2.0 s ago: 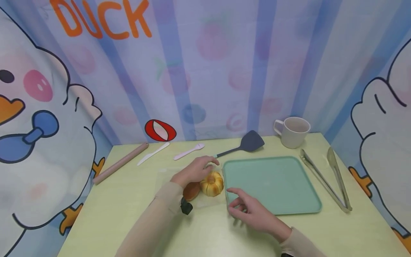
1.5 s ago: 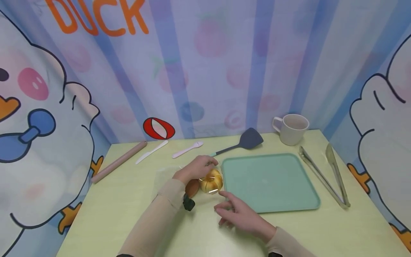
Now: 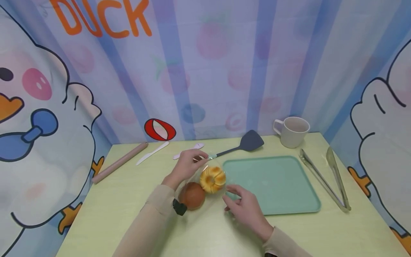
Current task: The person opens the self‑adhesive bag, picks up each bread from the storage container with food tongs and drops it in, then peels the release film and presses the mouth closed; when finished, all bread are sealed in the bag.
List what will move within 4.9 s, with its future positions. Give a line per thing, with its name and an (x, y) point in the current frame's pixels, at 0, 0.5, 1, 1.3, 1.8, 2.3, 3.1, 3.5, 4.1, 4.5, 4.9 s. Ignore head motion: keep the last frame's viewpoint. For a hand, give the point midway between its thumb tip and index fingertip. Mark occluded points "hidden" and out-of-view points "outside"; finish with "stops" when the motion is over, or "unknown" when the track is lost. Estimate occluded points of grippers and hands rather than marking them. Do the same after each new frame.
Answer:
clear plastic bag containing two breads: (202, 188) (207, 185) (209, 183) (209, 180) (205, 172) (207, 167) (207, 175) (208, 175) (197, 179) (195, 177) (198, 183)
left hand: (207, 157) (204, 155) (197, 154) (192, 151) (183, 149) (183, 149) (187, 151) (182, 147) (172, 145) (170, 148) (172, 149)
right hand: (222, 186) (228, 177) (231, 169) (233, 164) (230, 156) (230, 149) (227, 147) (231, 146) (228, 149) (224, 153) (226, 143)

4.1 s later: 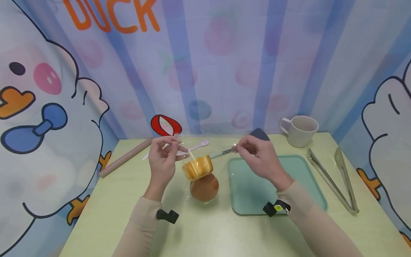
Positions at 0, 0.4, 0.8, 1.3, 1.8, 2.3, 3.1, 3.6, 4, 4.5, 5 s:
clear plastic bag containing two breads: (203, 176) (202, 174) (204, 181) (204, 180) (205, 181) (212, 181) (215, 181) (217, 182) (221, 183) stops
left hand: (178, 142) (176, 145) (178, 146) (176, 148) (175, 147) (199, 150) (224, 147) (218, 145) (215, 144) (205, 138) (205, 144)
right hand: (234, 147) (230, 151) (233, 141) (226, 151) (220, 148) (223, 147) (221, 147) (219, 149) (219, 147) (223, 145) (228, 143)

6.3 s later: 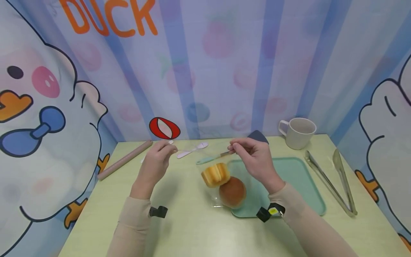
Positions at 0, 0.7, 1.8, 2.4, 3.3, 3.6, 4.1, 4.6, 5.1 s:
clear plastic bag containing two breads: (224, 182) (224, 179) (225, 178) (237, 176) (228, 175) (207, 180) (203, 178) (204, 175) (208, 178)
thin transparent release film strip: (198, 148) (170, 154) (153, 165) (163, 174) (151, 187) (151, 187) (151, 187) hidden hidden
left hand: (178, 150) (157, 154) (142, 165) (157, 166) (193, 167) (179, 155) (177, 149) (181, 148) (186, 152)
right hand: (229, 143) (231, 141) (231, 140) (233, 136) (237, 132) (235, 136) (227, 142) (228, 147) (231, 147)

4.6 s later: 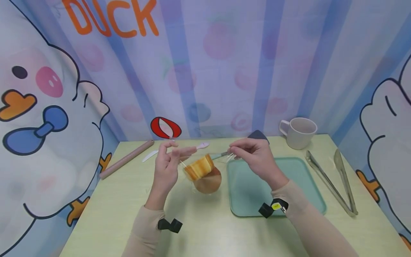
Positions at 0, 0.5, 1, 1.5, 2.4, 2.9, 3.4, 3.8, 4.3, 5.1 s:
clear plastic bag containing two breads: (204, 173) (208, 176) (208, 183) (209, 182) (210, 181) (207, 178) (207, 182) (207, 181) (203, 177) (203, 186)
left hand: (182, 147) (186, 151) (179, 156) (178, 159) (188, 159) (191, 155) (199, 154) (194, 152) (183, 149) (180, 146)
right hand: (228, 147) (232, 146) (239, 152) (238, 152) (233, 149) (230, 146) (208, 157) (213, 163) (224, 156) (228, 149)

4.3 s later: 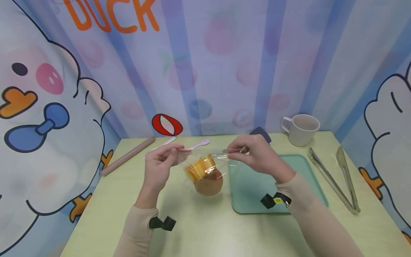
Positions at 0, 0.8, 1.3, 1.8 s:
clear plastic bag containing two breads: (205, 175) (204, 183) (201, 187) (200, 183)

